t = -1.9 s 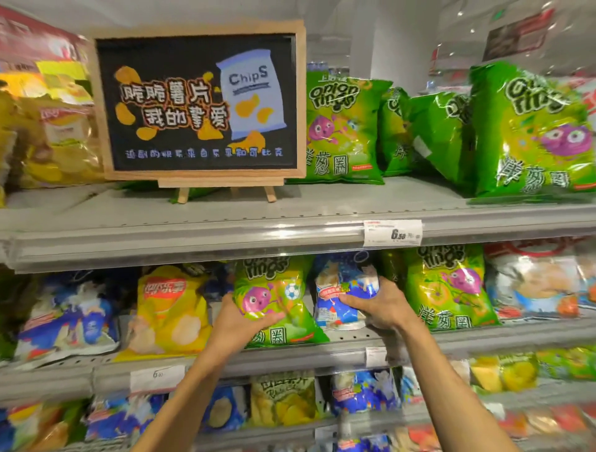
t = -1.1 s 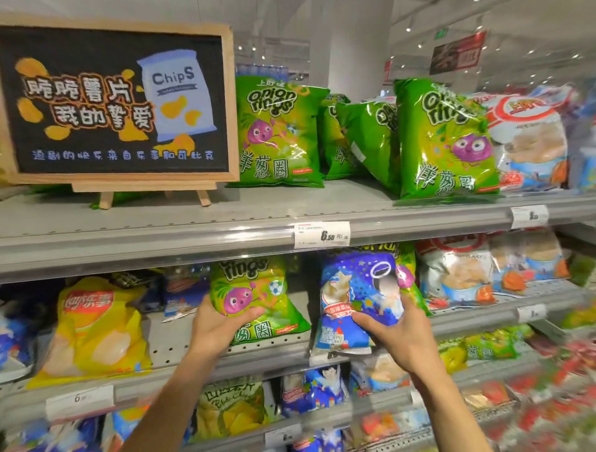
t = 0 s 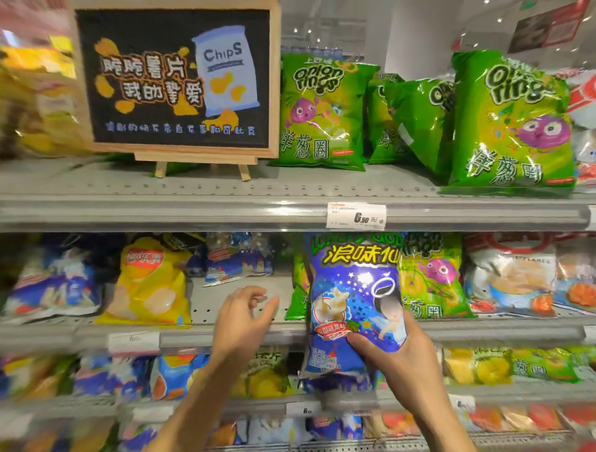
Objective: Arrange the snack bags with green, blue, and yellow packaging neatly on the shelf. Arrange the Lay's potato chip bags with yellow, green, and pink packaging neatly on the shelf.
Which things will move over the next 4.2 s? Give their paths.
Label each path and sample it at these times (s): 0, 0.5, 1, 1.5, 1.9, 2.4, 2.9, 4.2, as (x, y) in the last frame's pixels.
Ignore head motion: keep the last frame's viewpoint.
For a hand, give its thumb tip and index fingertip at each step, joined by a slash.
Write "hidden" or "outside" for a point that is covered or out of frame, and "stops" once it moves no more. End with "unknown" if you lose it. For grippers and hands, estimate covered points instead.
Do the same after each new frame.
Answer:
blue Lonely God snack bag: (356, 303) (258, 279) (248, 279) (249, 277) (262, 280) stops
blue Lonely God snack bag: (56, 280) (56, 280) (56, 280) (56, 280) (56, 280) (68, 277) (54, 279) (132, 276)
yellow Lay's bag with black top: (149, 281) (149, 281) (149, 281) (149, 281) (149, 281) (137, 279) (130, 279) (142, 301)
left hand: (277, 297)/(267, 294) (135, 328)/(132, 325) (129, 324)/(124, 325) (140, 333)/(123, 331) (69, 304)/(71, 302) (64, 276)/(62, 273) (44, 283)/(59, 281) (135, 302)/(137, 284)
right hand: (348, 344)/(369, 322) (240, 293)/(268, 278) (232, 294)/(258, 278) (239, 301)/(274, 278) (167, 283)/(191, 267) (97, 288)/(166, 270) (112, 283)/(166, 267) (135, 326)/(189, 300)

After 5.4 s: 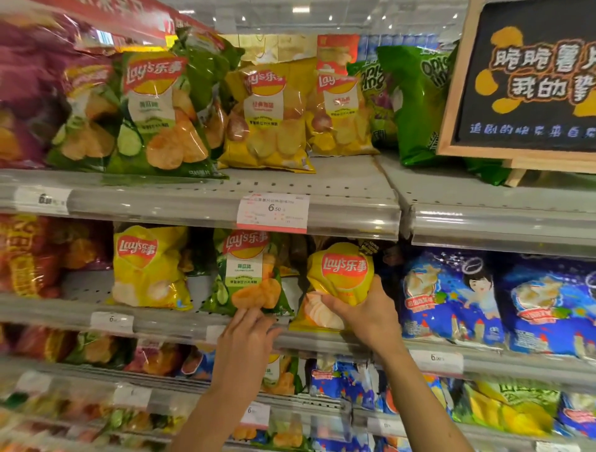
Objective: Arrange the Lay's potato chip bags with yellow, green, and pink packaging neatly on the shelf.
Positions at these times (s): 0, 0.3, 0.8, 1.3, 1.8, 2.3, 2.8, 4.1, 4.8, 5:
yellow Lay's bag: (149, 267) (149, 267) (149, 267) (160, 266) (164, 268) (234, 271) (269, 276) (282, 278) stops
green cucumber Lay's bag: (248, 272) (248, 272) (248, 272) (244, 272) (240, 273) (320, 293) (328, 319) (163, 264) (147, 261) (131, 255)
left hand: (277, 343)/(275, 332) (282, 335)/(277, 328) (185, 284)/(185, 277) (149, 275)/(138, 252) (153, 272)/(151, 254) (224, 271)/(220, 257) (267, 277)/(254, 265) (91, 300)/(91, 301) (69, 314)/(71, 307) (11, 303)/(23, 303)
right hand: (322, 297)/(358, 281) (322, 300)/(360, 281) (282, 274)/(312, 258) (218, 281)/(264, 261) (218, 274)/(256, 263) (287, 306)/(333, 298) (285, 344)/(339, 329) (132, 276)/(175, 263) (127, 275)/(170, 257) (84, 273)/(114, 255)

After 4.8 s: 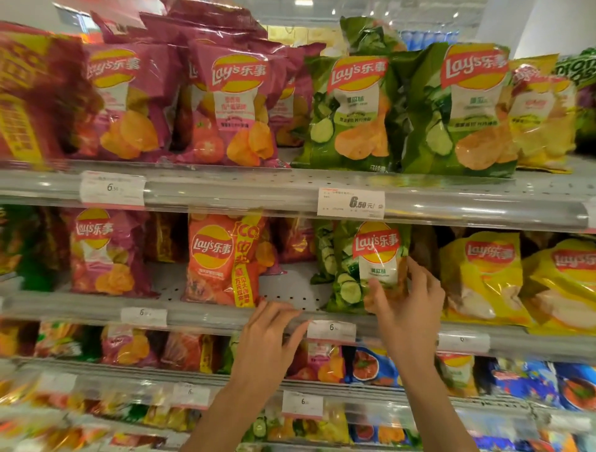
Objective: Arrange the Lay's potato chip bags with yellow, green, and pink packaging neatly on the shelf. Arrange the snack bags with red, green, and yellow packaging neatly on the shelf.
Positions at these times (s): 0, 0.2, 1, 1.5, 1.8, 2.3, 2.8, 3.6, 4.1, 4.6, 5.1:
pink tomato Lay's bag: (107, 252) (107, 252) (112, 253) (131, 255) (169, 255) (257, 261) (264, 261) (279, 263) stops
red Lay's bag: (223, 261) (223, 261) (229, 259) (235, 261) (284, 268) (352, 310) (330, 315) (173, 266) (173, 255) (156, 257) (138, 250)
left hand: (305, 325)/(300, 317) (263, 315)/(262, 315) (107, 260)/(84, 239) (128, 264)/(116, 241) (165, 264)/(150, 239) (259, 279)/(232, 244) (255, 280)/(244, 274) (85, 308)/(71, 306) (89, 295)/(69, 290) (87, 297)/(69, 297) (13, 288)/(13, 287)
right hand: (370, 281)/(406, 262) (339, 282)/(361, 262) (189, 270)/(250, 248) (201, 264)/(244, 248) (246, 272)/(288, 261) (310, 327)/(356, 305) (285, 341)/(333, 312) (104, 273)/(163, 253) (121, 253)/(163, 240) (91, 267)/(144, 248) (66, 254)/(86, 235)

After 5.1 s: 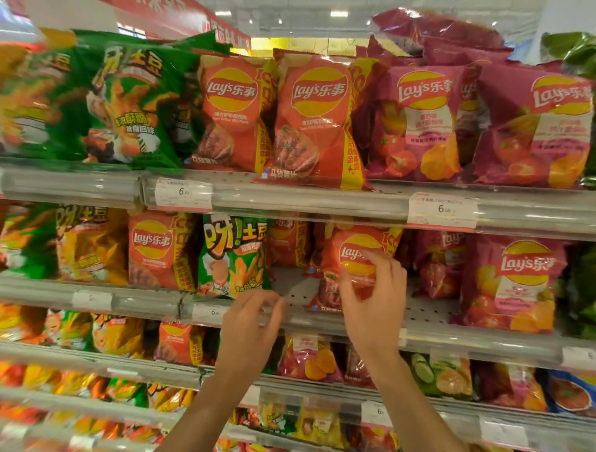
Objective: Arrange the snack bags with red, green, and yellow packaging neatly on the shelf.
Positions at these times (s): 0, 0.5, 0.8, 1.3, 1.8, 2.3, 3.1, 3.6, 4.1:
red Lay's bag: (359, 266) (381, 276) stops
red Lay's bag: (161, 250) (161, 250) (158, 250) (153, 248) (202, 253) (227, 258) (148, 247) stops
green potato sticks bag: (233, 256) (233, 256) (236, 258) (238, 258) (297, 276) (317, 290) (195, 287) (149, 256) (168, 248)
left hand: (279, 302)/(278, 301) (149, 255)/(135, 250) (160, 260)/(146, 237) (164, 261)/(153, 237) (217, 272)/(205, 241) (243, 272)/(226, 247) (141, 280)/(142, 276) (77, 285)/(77, 286) (79, 297)/(76, 286)
right hand: (344, 271)/(360, 253) (209, 265)/(266, 239) (200, 271)/(261, 242) (213, 265)/(257, 244) (267, 287)/(312, 269) (285, 311)/(330, 282) (153, 315)/(214, 277) (119, 261)/(170, 250) (143, 249)/(189, 234)

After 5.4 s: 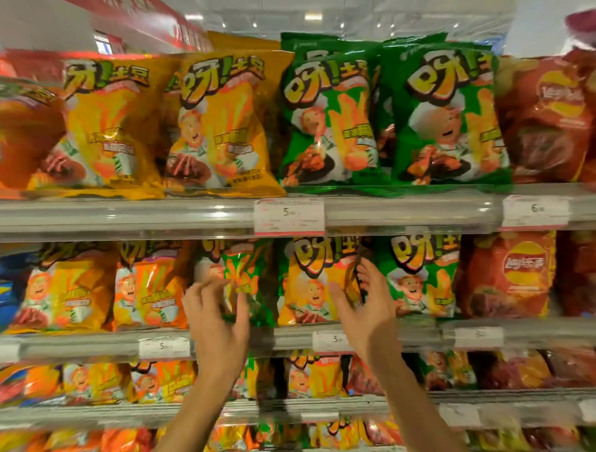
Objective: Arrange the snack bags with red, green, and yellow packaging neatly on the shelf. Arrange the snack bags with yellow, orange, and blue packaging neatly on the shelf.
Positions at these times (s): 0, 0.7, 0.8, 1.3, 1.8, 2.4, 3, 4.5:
green potato sticks bag: (237, 278) (241, 283) (240, 284) (230, 284) (232, 291) (318, 280) (324, 274) (324, 278)
yellow potato sticks bag: (319, 280) (317, 280) (317, 281) (314, 280) (343, 317) (433, 329) (453, 330) (225, 283)
left hand: (244, 292)/(230, 283) (243, 285)/(226, 270) (245, 293)/(239, 280) (235, 281)/(229, 276) (232, 297)/(226, 284) (324, 289)/(311, 276) (335, 291)/(313, 272) (139, 338)/(130, 338)
right hand: (329, 285)/(359, 258) (305, 292)/(314, 279) (308, 294)/(317, 286) (300, 283)/(311, 271) (332, 340)/(347, 323) (423, 373)/(432, 327) (439, 367)/(454, 334) (200, 299)/(231, 270)

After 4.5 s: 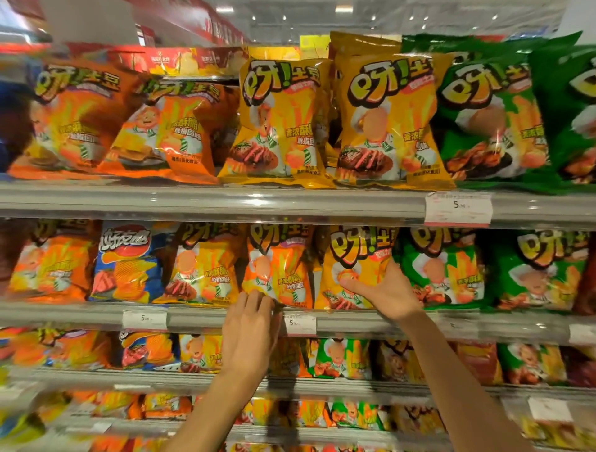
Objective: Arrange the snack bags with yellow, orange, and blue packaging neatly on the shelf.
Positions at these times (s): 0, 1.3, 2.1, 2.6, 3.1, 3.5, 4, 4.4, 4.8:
yellow potato sticks bag: (203, 264) (203, 264) (203, 264) (162, 266) (212, 263) (266, 264) (269, 265) (257, 265) (244, 264)
orange potato sticks bag: (277, 266) (277, 266) (275, 265) (262, 262) (284, 290) (357, 291) (334, 292) (230, 287) (189, 261)
left hand: (276, 314)/(268, 313) (201, 272)/(176, 257) (212, 274)/(194, 258) (168, 275)/(158, 260) (218, 275)/(197, 253) (274, 288)/(256, 268) (273, 295)/(263, 269) (154, 301)/(154, 296) (119, 307)/(123, 307)
right hand: (338, 282)/(356, 257) (269, 264)/(271, 246) (249, 271)/(287, 262) (250, 269)/(262, 260) (271, 320)/(290, 286) (333, 322)/(363, 302) (304, 323)/(339, 298) (192, 323)/(233, 303) (167, 273)/(207, 253)

